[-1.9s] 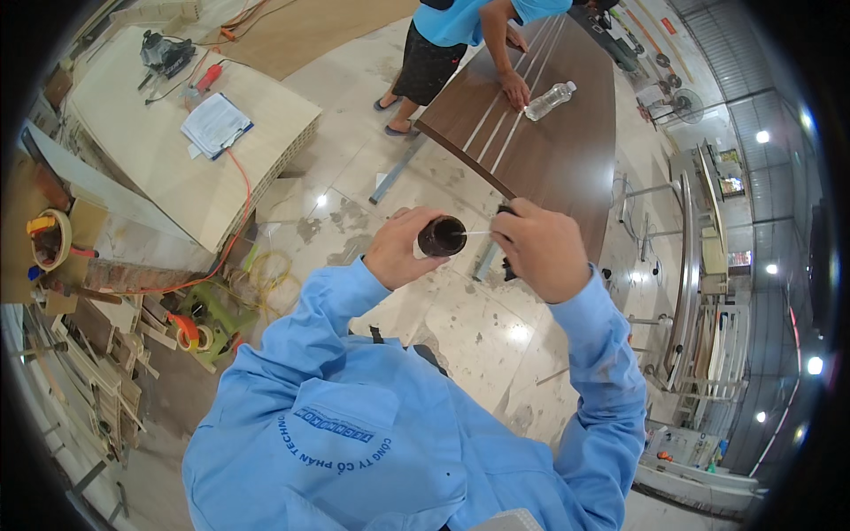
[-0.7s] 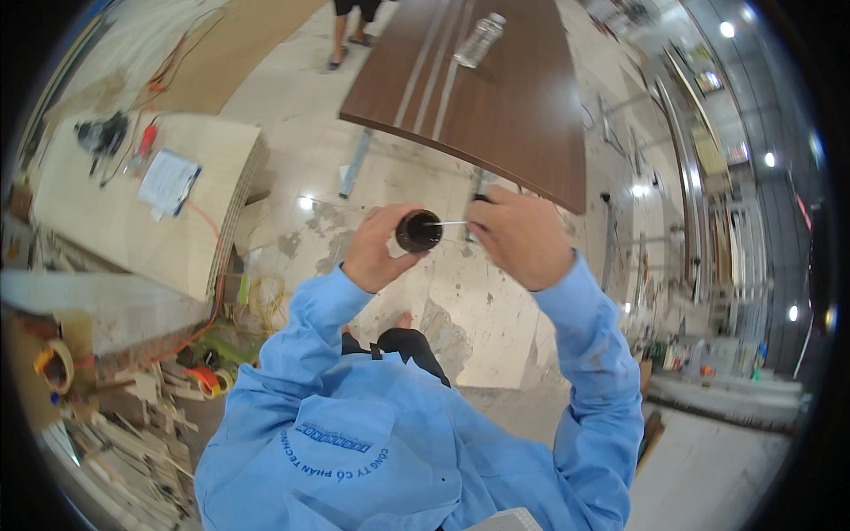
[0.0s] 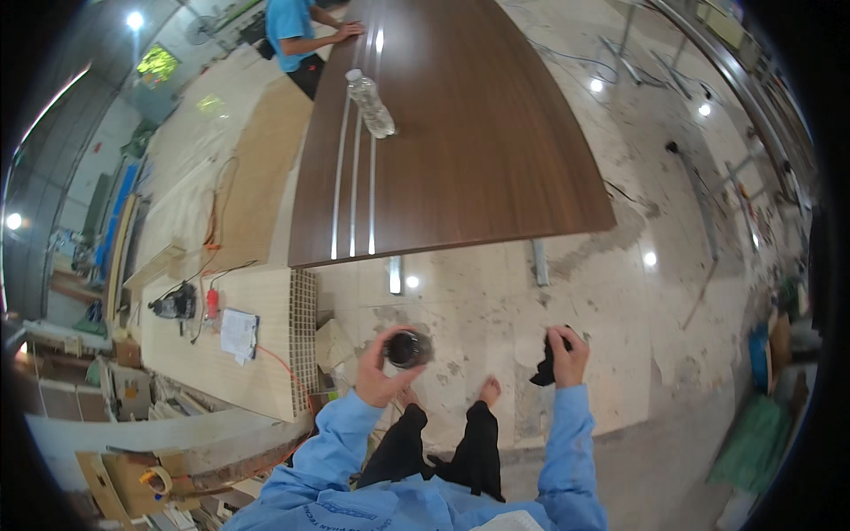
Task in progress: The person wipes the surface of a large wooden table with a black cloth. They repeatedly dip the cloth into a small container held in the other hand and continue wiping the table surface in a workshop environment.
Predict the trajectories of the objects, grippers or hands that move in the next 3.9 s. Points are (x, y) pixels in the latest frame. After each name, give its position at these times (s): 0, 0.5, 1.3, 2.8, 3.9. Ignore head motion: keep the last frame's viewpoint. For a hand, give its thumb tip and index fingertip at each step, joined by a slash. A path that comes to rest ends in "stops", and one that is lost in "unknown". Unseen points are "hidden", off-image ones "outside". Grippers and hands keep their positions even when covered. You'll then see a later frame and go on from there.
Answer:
small jar of dark stain: (406, 349) (451, 350) (452, 362) (448, 352) (417, 357)
black cloth: (546, 361) (594, 289) (585, 282) (564, 290) (538, 292)
thin white swab with stained tip: (536, 296) (613, 245) (604, 235) (588, 245) (542, 248)
left hand: (421, 370)/(405, 328) (459, 372)/(456, 332) (458, 385)/(458, 344) (458, 370)/(454, 333) (427, 376)/(419, 337)
right hand: (549, 331)/(549, 330) (611, 262)/(610, 263) (600, 252)/(598, 252) (589, 255)/(589, 255) (544, 266)/(545, 265)

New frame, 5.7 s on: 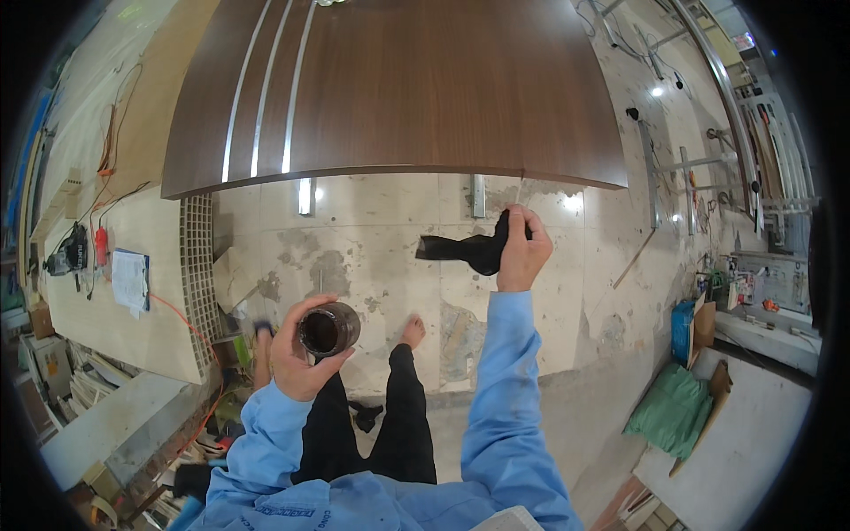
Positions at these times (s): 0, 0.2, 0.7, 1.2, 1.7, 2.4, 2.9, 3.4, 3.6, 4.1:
small jar of dark stain: (327, 329) (336, 322) (355, 312) (369, 310) (371, 314) (277, 333) (249, 323) (250, 331) (239, 329) (219, 324)
black cloth: (473, 248) (464, 243) (538, 239) (567, 240) (521, 249) (390, 243) (395, 246) (318, 248) (335, 248) (342, 247)
thin white swab with stained tip: (519, 189) (476, 179) (570, 184) (614, 198) (532, 194) (405, 176) (412, 176) (318, 180) (360, 175) (363, 178)
left hand: (348, 352)/(323, 299) (356, 344)/(333, 290) (375, 336)/(354, 280) (385, 334)/(371, 278) (389, 339)/(373, 284) (300, 354)/(272, 306) (268, 347)/(246, 297) (270, 352)/(245, 304) (258, 351)/(233, 303) (235, 346)/(217, 300)
right hand: (502, 206)/(495, 205) (491, 201)/(487, 201) (573, 202)/(568, 201) (608, 208)/(604, 208) (537, 211)/(536, 209) (411, 194)/(411, 191) (409, 197)/(408, 197) (337, 199)/(336, 200) (347, 199)/(346, 200) (371, 204)/(372, 203)

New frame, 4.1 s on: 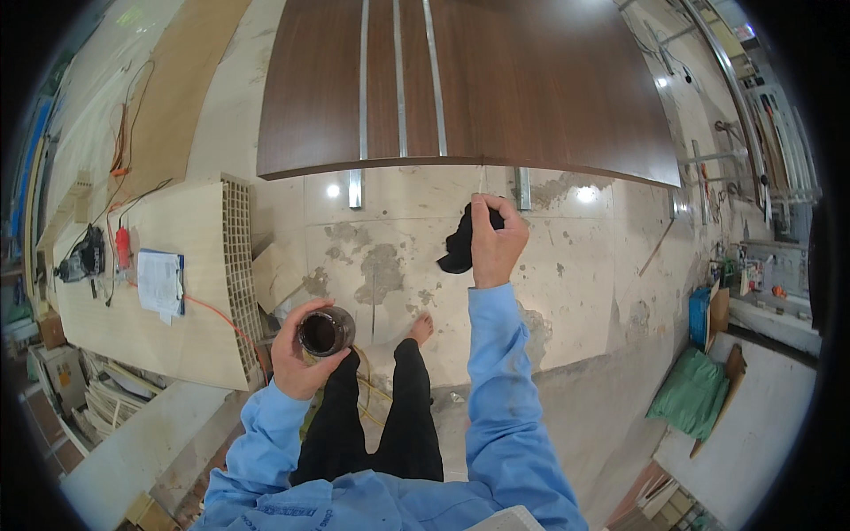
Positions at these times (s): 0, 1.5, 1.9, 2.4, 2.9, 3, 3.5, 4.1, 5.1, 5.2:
small jar of dark stain: (324, 331) (305, 338) (297, 340) (290, 342) (279, 345) (280, 345) (270, 347) (272, 347) (266, 345) (265, 345)
black cloth: (461, 243) (426, 246) (407, 250) (367, 250) (353, 256) (339, 254) (301, 252) (302, 249) (326, 251) (327, 250)
thin white swab with stained tip: (482, 177) (448, 174) (410, 180) (367, 179) (368, 177) (334, 185) (292, 183) (290, 182) (316, 186) (324, 181)
left hand: (344, 354)/(321, 303) (324, 359)/(297, 309) (316, 360)/(288, 312) (310, 361)/(281, 315) (301, 363)/(269, 318) (300, 363)/(269, 320) (291, 363)/(259, 321) (294, 364)/(261, 321) (288, 361)/(256, 320) (288, 361)/(256, 319)
right hand: (493, 202)/(490, 201) (438, 197)/(434, 198) (407, 200)/(403, 201) (379, 203)/(375, 205) (362, 199)/(356, 202) (344, 202)/(341, 205) (304, 202)/(306, 206) (300, 205)/(303, 206) (322, 204)/(324, 208) (334, 202)/(334, 205)

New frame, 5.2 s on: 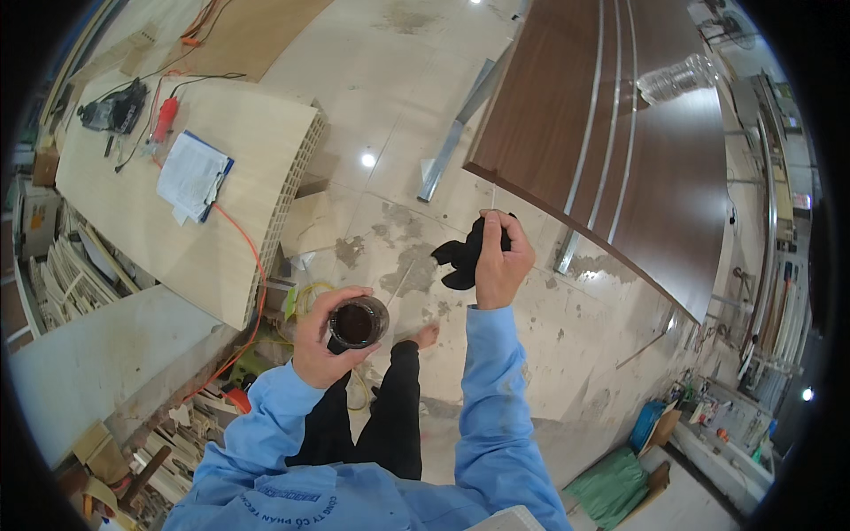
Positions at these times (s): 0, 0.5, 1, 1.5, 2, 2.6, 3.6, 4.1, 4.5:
small jar of dark stain: (356, 323) (367, 326) (379, 333) (385, 335) (395, 335) (415, 334) (486, 338) (517, 340) (523, 342)
black cloth: (462, 256) (497, 273) (480, 269) (522, 283) (525, 283) (553, 297) (610, 321) (621, 325) (663, 341)
thin white swab with stained tip: (493, 192) (538, 220) (521, 213) (565, 237) (563, 235) (591, 255) (655, 300) (665, 302) (698, 334)
left hand: (374, 348)/(358, 291) (381, 351)/(371, 295) (394, 359)/(385, 304) (397, 361)/(391, 303) (406, 361)/(402, 303) (424, 360)/(426, 304) (487, 362)/(496, 310) (515, 365)/(526, 315) (520, 365)/(533, 316)
right hand: (496, 219)/(488, 218) (528, 240)/(521, 238) (520, 235)/(516, 234) (554, 253)/(546, 249) (563, 257)/(555, 253) (588, 273)/(578, 269) (648, 308)/(640, 303) (659, 315)/(653, 311) (691, 339)/(687, 336)

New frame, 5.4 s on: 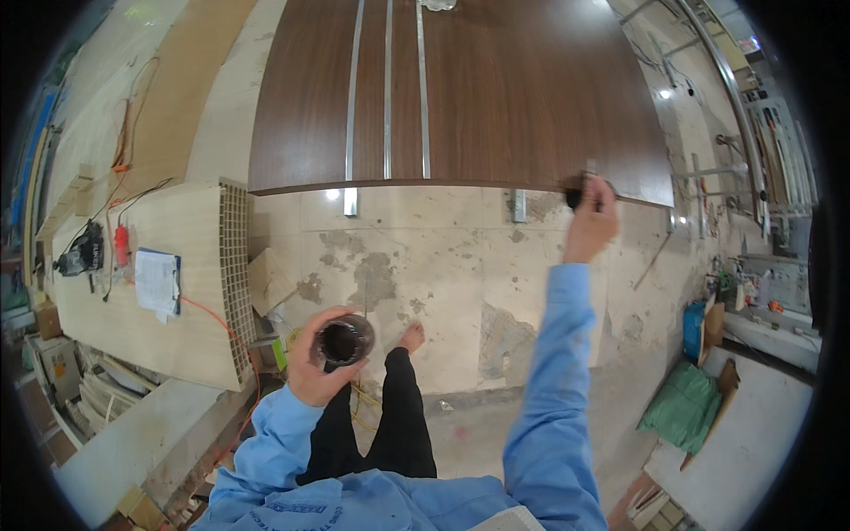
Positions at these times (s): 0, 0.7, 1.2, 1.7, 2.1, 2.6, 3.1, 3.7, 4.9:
small jar of dark stain: (344, 340) (253, 358) (213, 348) (198, 347) (202, 348) (209, 350) (212, 351) (207, 347) (219, 341)
black cloth: (574, 194) (445, 206) (256, 194) (322, 248) (310, 278) (324, 255) (295, 206) (331, 261) (296, 268)
thin white swab with stained tip: (591, 167) (524, 145) (394, 172) (312, 198) (311, 210) (306, 208) (291, 149) (348, 201) (305, 207)
left hand: (362, 362)/(341, 311) (270, 376)/(245, 334) (231, 361)/(206, 326) (213, 360)/(190, 327) (217, 362)/(195, 326) (225, 365)/(201, 329) (227, 368)/(204, 328) (222, 365)/(199, 323) (236, 360)/(215, 318)
right hand: (588, 182)/(590, 178) (486, 167)/(486, 159) (241, 207)/(244, 199) (317, 214)/(324, 213) (318, 223)/(327, 222) (318, 221)/(326, 220) (297, 169)/(295, 168) (342, 226)/(347, 225) (317, 225)/(319, 225)

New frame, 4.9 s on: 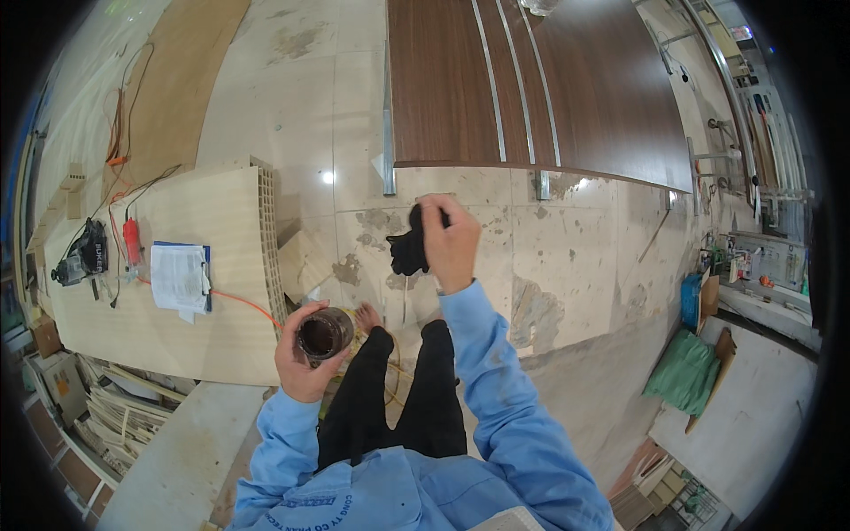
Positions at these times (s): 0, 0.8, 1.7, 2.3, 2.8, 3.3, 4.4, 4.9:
small jar of dark stain: (323, 333) (342, 331) (391, 336) (426, 319) (486, 315) (339, 223) outside outside
black cloth: (410, 244) (494, 236) (530, 242) (604, 231) (578, 282) (506, 46) (428, 37) outside
thin white swab with stained tip: (420, 182) (519, 182) (548, 189) (654, 204) (602, 244) (535, 5) (464, 27) outside
left hand: (346, 351)/(315, 307) (364, 348)/(336, 301) (408, 355)/(386, 305) (443, 339)/(423, 290) (495, 336)/(491, 280) (371, 238)/(335, 170) outside outside
right hand: (437, 201)/(433, 201) (519, 201)/(513, 201) (551, 205)/(546, 205) (646, 214)/(641, 214) (596, 257)/(590, 255) (528, 31)/(526, 30) (453, 32)/(452, 34) outside

